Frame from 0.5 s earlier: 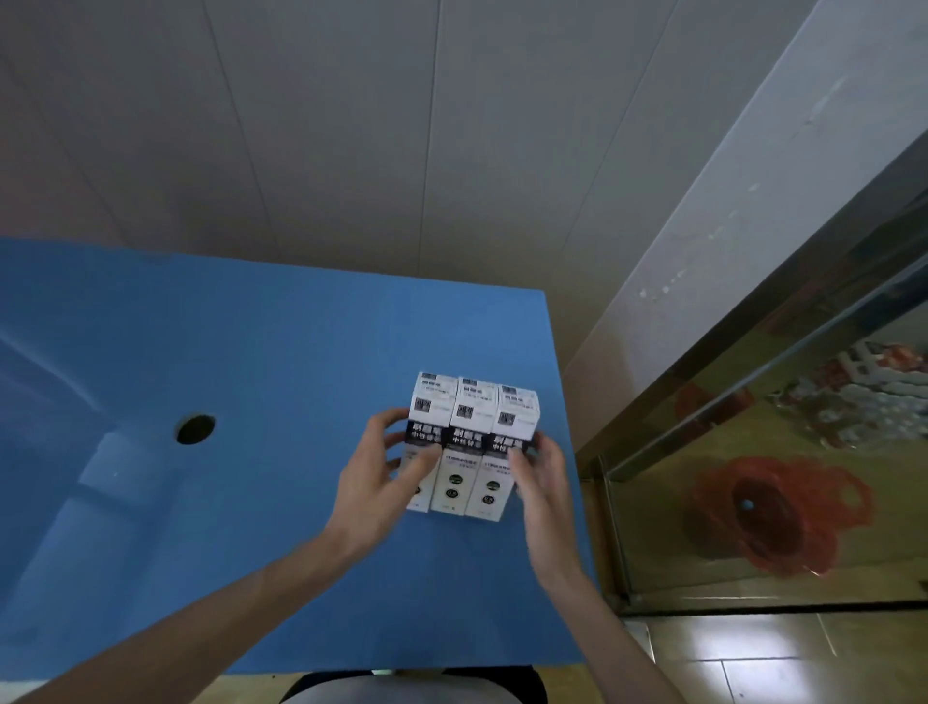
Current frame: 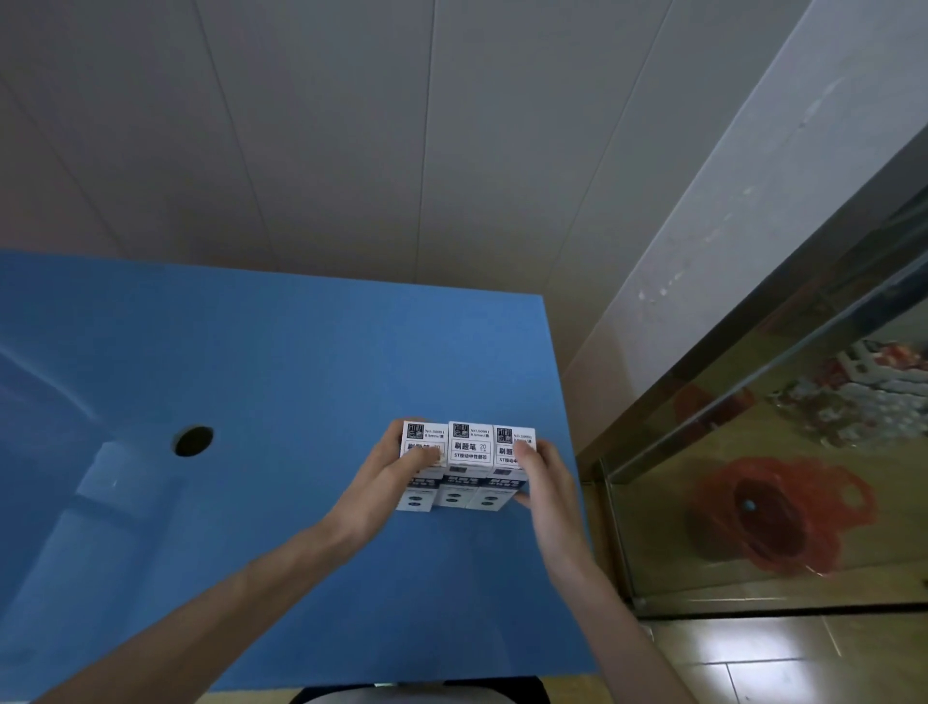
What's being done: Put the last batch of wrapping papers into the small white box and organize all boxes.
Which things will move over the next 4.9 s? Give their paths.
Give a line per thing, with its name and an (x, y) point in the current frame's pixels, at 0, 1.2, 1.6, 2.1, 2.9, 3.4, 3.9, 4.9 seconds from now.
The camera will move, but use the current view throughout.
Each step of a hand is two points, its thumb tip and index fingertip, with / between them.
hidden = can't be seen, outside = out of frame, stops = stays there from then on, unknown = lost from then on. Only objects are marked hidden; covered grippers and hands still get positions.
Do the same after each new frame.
bunch of three white pen refill boxes: (467, 463) (466, 455) (461, 455) (457, 457) (455, 458) (454, 445) (451, 455) (453, 452)
left hand: (435, 450)/(437, 441) (452, 479)/(446, 423) (441, 469)/(435, 429) (438, 473)/(434, 429) (433, 491)/(394, 402) (427, 462)/(425, 432) (432, 450)/(407, 440) (441, 479)/(417, 430)
right hand: (513, 441)/(502, 446) (472, 453)/(491, 428) (479, 471)/(492, 430) (475, 475)/(488, 438) (468, 485)/(497, 430) (478, 466)/(507, 446) (468, 467)/(483, 454) (463, 496)/(476, 451)

